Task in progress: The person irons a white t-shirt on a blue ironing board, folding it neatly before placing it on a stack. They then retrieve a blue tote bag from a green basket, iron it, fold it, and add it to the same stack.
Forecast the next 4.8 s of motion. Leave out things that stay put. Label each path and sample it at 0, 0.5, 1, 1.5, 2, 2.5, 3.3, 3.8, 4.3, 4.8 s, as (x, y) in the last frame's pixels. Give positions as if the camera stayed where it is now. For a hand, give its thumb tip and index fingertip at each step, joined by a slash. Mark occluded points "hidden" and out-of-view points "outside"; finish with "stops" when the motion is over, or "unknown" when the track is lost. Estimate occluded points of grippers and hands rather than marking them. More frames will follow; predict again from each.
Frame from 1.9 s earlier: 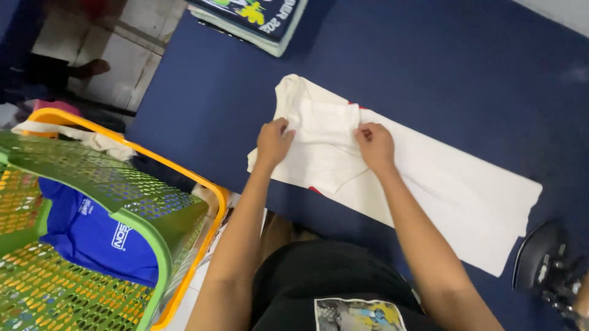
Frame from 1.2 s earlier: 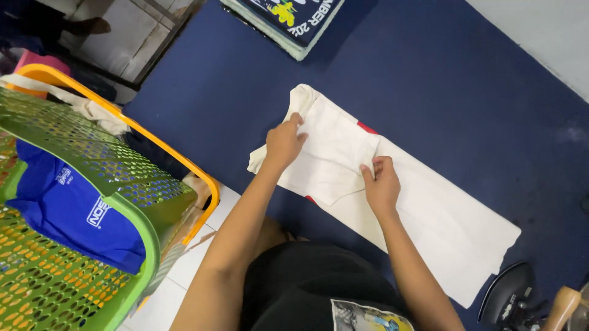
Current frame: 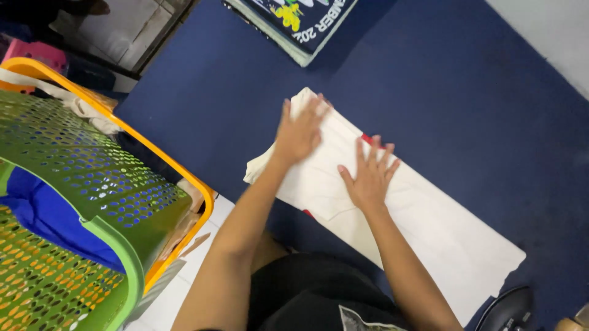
white Wrangler t-shirt: (379, 202) (381, 208) (364, 196) (364, 195) (367, 200) (381, 198) (381, 198) (383, 202) (386, 215) (399, 229)
black iron with wooden handle: (511, 314) (511, 314) (511, 314) (511, 314) (511, 314) (515, 317) (328, 150) (335, 154) (457, 243) (522, 297)
left hand: (320, 129)/(329, 104) (329, 148)/(335, 119) (369, 204)/(373, 203) (396, 217)/(413, 199) (401, 238)/(424, 226) (321, 157)/(321, 133) (227, 172)/(227, 161) (245, 181)/(238, 179) (268, 190)/(271, 179) (370, 224)/(384, 220)
right hand: (338, 168)/(360, 140) (390, 219)/(416, 199) (478, 283)/(478, 281) (506, 259)/(509, 242) (507, 254)/(510, 243) (546, 311)/outside (317, 147)/(339, 142) (324, 145)/(343, 151) (488, 246)/(488, 257) (573, 315)/outside

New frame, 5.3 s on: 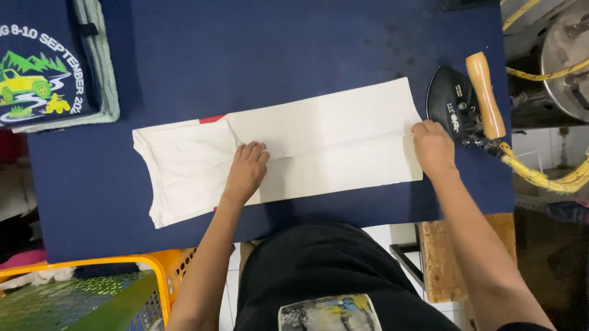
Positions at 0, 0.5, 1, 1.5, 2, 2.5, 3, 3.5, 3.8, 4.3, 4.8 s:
white Wrangler t-shirt: (281, 152) (280, 152) (255, 161) (207, 160) (201, 163) (201, 164) (208, 165) (218, 166) (216, 158) stops
black iron with wooden handle: (463, 104) (463, 104) (463, 104) (463, 104) (463, 104) (463, 104) (463, 104) (463, 104) (463, 104) (447, 110) (228, 162)
left hand: (262, 163)/(264, 157) (279, 166)/(280, 143) (251, 158)/(252, 144) (151, 162)/(157, 150) (140, 162)/(125, 151) (142, 165)/(124, 150) (173, 155)/(158, 132) (245, 126)/(246, 105) (265, 175)/(255, 147) (181, 196)/(157, 181) (153, 220)/(152, 226)
right hand: (420, 133)/(416, 130) (411, 136)/(426, 138) (339, 131)/(345, 106) (172, 170)/(173, 157) (248, 145)/(249, 123) (231, 135)/(237, 110) (238, 179)/(243, 149) (287, 197)/(296, 196) (382, 148)/(401, 139) (441, 80)/(469, 105) (216, 147)/(230, 138)

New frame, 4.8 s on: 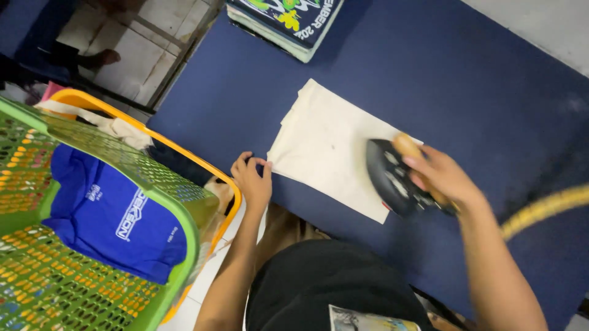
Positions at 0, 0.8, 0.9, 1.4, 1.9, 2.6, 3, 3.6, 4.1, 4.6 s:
white Wrangler t-shirt: (333, 149) (333, 149) (333, 149) (333, 149) (333, 149) (373, 139) (530, 26) (398, 156) (401, 161) (401, 161)
black iron with wooden handle: (400, 175) (325, 161) (363, 155) (358, 179) (485, 209) (538, 222) (538, 222) (538, 222) (518, 210) (500, 169)
left hand: (270, 165)/(264, 169) (263, 157)/(252, 144) (266, 163)/(255, 148) (269, 164)/(254, 151) (354, 133)/(357, 122) (411, 89)/(419, 84) (444, 38)/(468, 28) (347, 207)/(355, 206) (368, 125)/(375, 99) (372, 93)/(376, 91)
right hand: (407, 158)/(409, 157) (309, 163)/(327, 165) (352, 146)/(365, 153) (325, 181)/(339, 184) (483, 208)/(511, 204) (432, 192)/(443, 191) (586, 120)/outside (437, 230)/(437, 223) (516, 213)/(532, 224) (489, 189)/(489, 189)

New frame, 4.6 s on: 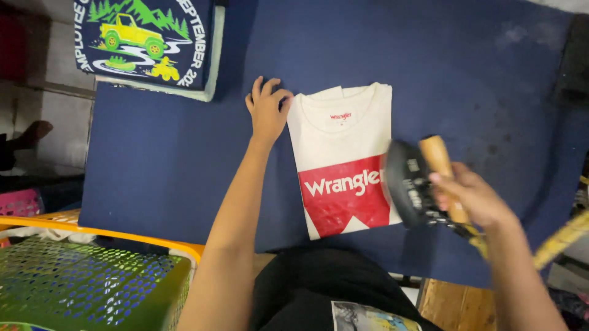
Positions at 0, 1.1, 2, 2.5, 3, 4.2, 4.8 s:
white Wrangler t-shirt: (343, 160) (343, 160) (343, 160) (343, 160) (343, 160) (350, 182) outside
black iron with wooden handle: (419, 182) (312, 193) (392, 139) (363, 133) (320, 218) (468, 185) (468, 185)
left hand: (288, 105)/(291, 101) (226, 243)/(226, 235) (225, 245)/(221, 235) (233, 216)/(231, 207) (219, 241)/(214, 231) (309, 267)/(311, 269) unknown
right hand: (431, 177)/(434, 172) (305, 192)/(323, 184) (402, 127)/(411, 139) (366, 125)/(382, 131) (312, 242)/(329, 229) (433, 223)/(428, 214) outside

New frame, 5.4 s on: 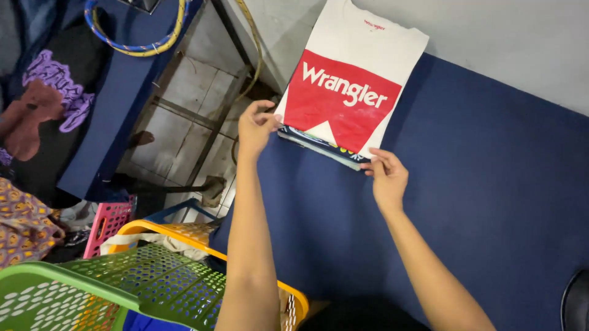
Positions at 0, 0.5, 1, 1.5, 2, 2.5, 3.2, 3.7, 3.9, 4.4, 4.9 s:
left hand: (280, 117)/(274, 106) (279, 122)/(268, 105) (353, 96)/(348, 67) (361, 109)/(351, 78) (341, 125)/(328, 93) (386, 238)/(383, 216) outside outside outside outside outside
right hand: (374, 161)/(370, 151) (374, 164)/(369, 155) (371, 85)/(375, 61) (351, 59)/(357, 34) (490, 323)/(502, 313) unknown

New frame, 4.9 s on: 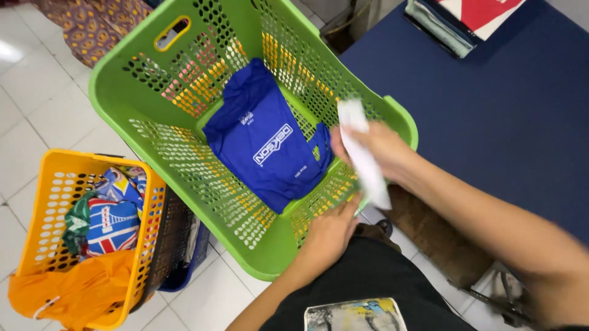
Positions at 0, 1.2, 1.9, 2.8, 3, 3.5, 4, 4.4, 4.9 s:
white paper receipt tag: (364, 154) (441, 29) (443, 25) stops
blue tote bag: (267, 136) (267, 136) (267, 136) (218, 143) (303, 76) outside outside (542, 170) (532, 171)
left hand: (357, 220)/(361, 193) (418, 50)/(410, 50) (442, 42)/(446, 26) (197, 192)/(138, 190) (263, 98)/(207, 63) outside outside (427, 150)/(445, 150) (473, 193)/(465, 182)
right hand: (345, 128)/(338, 141) outside outside (250, 145)/(234, 128) (397, 170)/(370, 151) outside outside (536, 242)/(522, 232) (524, 136)/(512, 130)

